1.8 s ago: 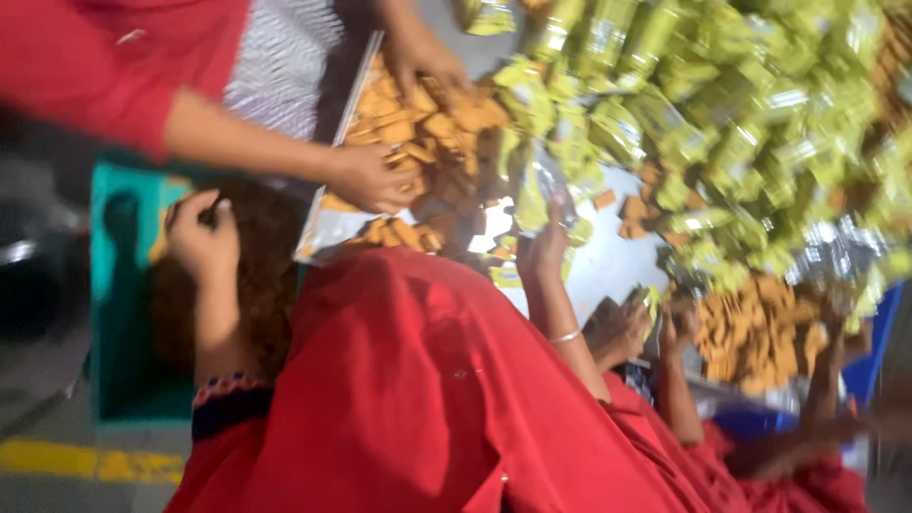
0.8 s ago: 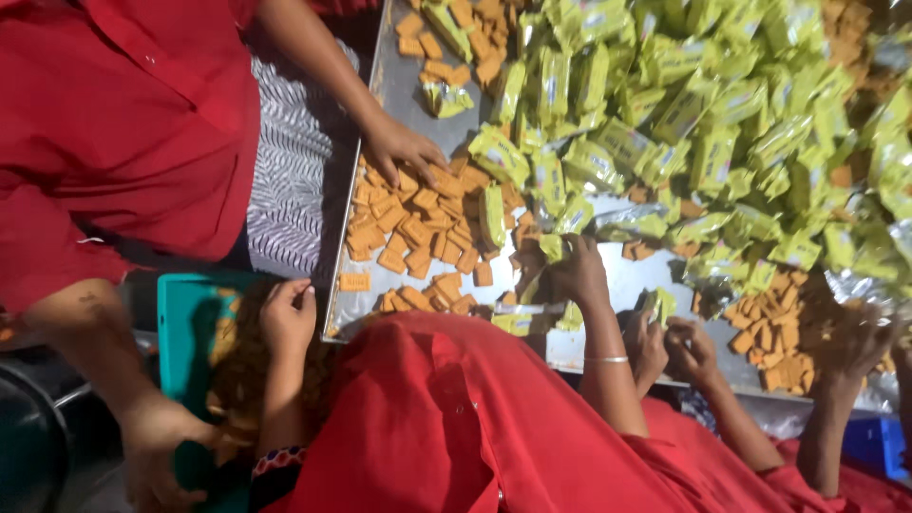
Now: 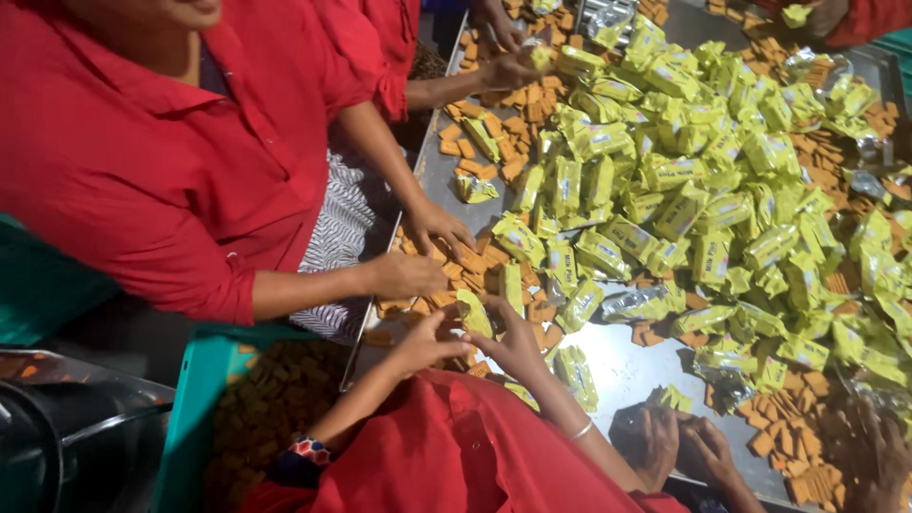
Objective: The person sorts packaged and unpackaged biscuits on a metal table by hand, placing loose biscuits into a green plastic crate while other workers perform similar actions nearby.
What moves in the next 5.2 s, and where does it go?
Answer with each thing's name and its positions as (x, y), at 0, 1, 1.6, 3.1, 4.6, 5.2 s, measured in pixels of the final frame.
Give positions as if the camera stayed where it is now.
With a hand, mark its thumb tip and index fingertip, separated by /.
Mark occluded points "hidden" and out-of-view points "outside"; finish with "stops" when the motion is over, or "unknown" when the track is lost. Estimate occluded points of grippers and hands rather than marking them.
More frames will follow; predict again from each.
left hand: (464, 347)/(462, 311) (485, 341)/(470, 299) (475, 350)/(475, 317) (475, 332)/(484, 314) (448, 340)/(462, 298) (453, 338)/(471, 310)
right hand: (462, 337)/(479, 300) (471, 344)/(476, 325) (484, 339)/(488, 335) (494, 343)/(483, 326) (457, 350)/(470, 300) (484, 338)/(478, 309)

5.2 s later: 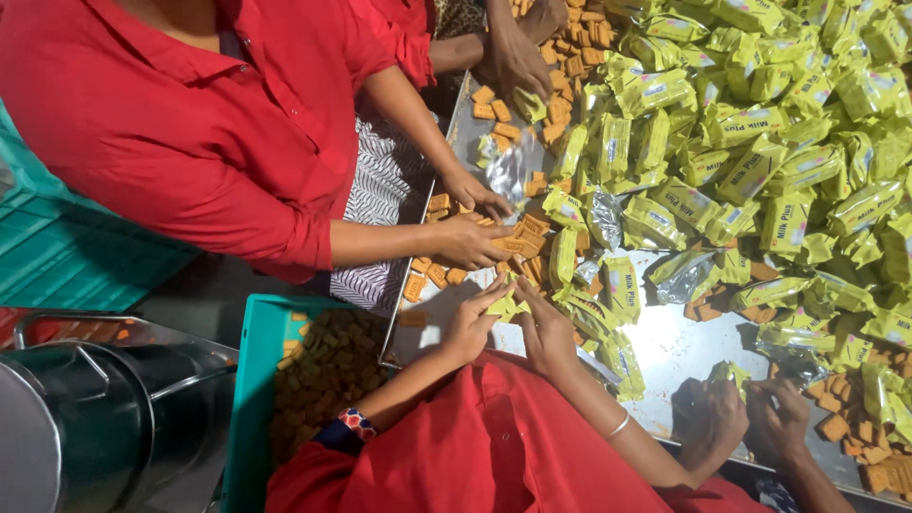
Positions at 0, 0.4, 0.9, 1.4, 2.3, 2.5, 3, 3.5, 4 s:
yellow-green foil biscuit packet: (504, 302) (496, 284) (492, 262) (513, 290) (497, 305) (493, 303) (519, 288) (520, 292) (512, 303)
stack of orange biscuits: hidden hidden (498, 283) (513, 318) (502, 317) (505, 316) (516, 319) (508, 317) (501, 324)
left hand: (493, 314)/(511, 286) (489, 296)/(495, 283) (464, 284)/(485, 276) (507, 309)/(510, 285) (463, 283)/(469, 285) (460, 282)/(467, 280) (519, 351)/(520, 286) (512, 341)/(518, 283) (510, 338)/(525, 286)
right hand: (523, 316)/(518, 286) (527, 307)/(513, 287) (539, 288)/(537, 260) (521, 295)/(530, 274) (506, 312)/(519, 285) (514, 305)/(524, 283) (525, 299)/(538, 280) (520, 306)/(530, 283) (520, 311)/(524, 282)

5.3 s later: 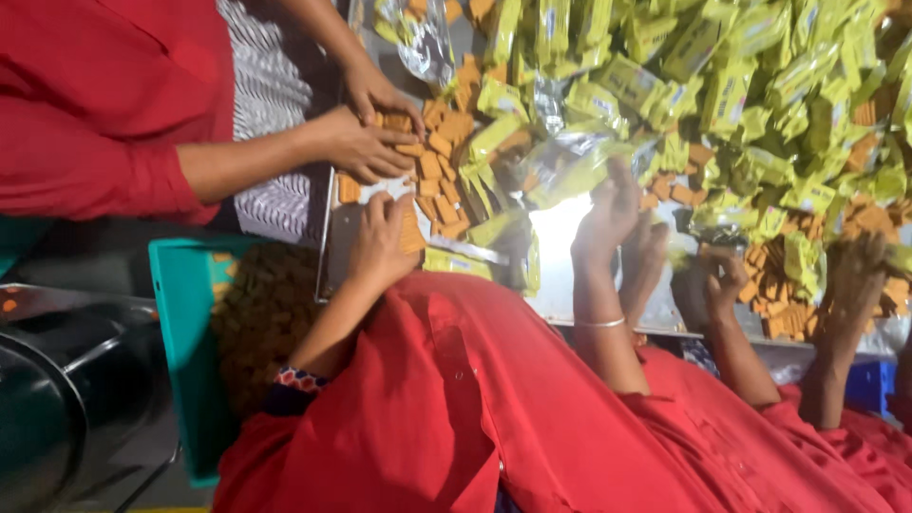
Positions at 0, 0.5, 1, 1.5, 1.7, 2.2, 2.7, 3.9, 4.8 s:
yellow-green foil biscuit packet: (460, 261) (460, 261) (460, 261) (444, 201) (443, 205) (463, 217) (470, 208) (463, 198) (456, 219)
left hand: (416, 247)/(409, 194) (413, 250)/(407, 197) (418, 259)/(414, 204) (453, 224)/(430, 176) (460, 227)/(434, 183) (459, 232)/(453, 187) (458, 225)/(448, 183) (435, 225)/(437, 169) (426, 204)/(440, 194)
right hand: (605, 184)/(619, 161) (490, 250)/(490, 203) (497, 227)/(513, 203) (458, 216)/(466, 190) (465, 214)/(467, 188) (493, 207)/(489, 211) (490, 205)/(487, 195) (494, 226)/(480, 187) (490, 209)/(477, 186)

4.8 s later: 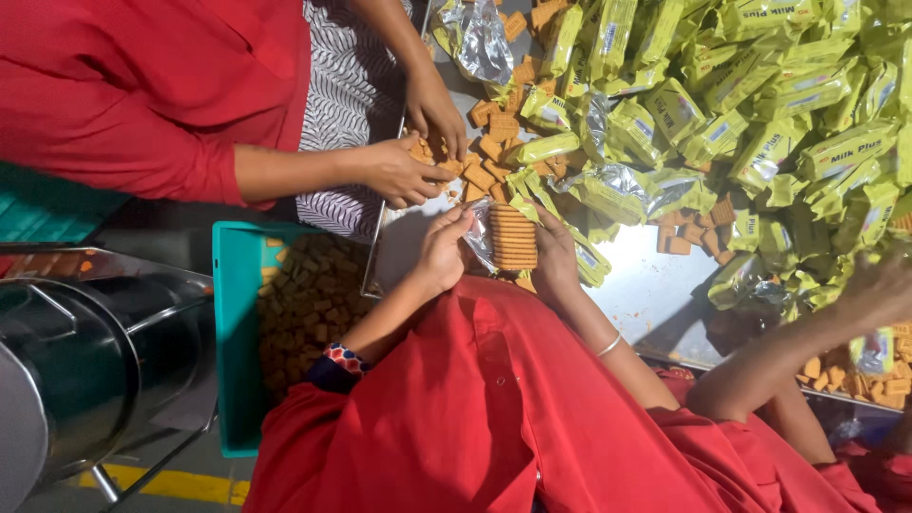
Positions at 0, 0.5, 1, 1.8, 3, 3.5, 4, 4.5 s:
yellow-green foil biscuit packet: (496, 232) (504, 216) (523, 219) (513, 223) (512, 209) (508, 212) (581, 172) (583, 162)
left hand: (468, 213)/(482, 206) (498, 241)/(478, 178) (506, 268)/(512, 197) (502, 272)/(517, 223) (305, 328)/(289, 310) (358, 295)/(349, 294) (387, 286)/(386, 271) (381, 278)/(375, 273)
right hand: (531, 226)/(520, 202) (539, 222)/(530, 199) (526, 228)/(519, 203) (526, 225)/(516, 206) (538, 218)/(531, 199) (536, 223)/(528, 202) (586, 201)/(603, 176) (527, 273)/(557, 217)

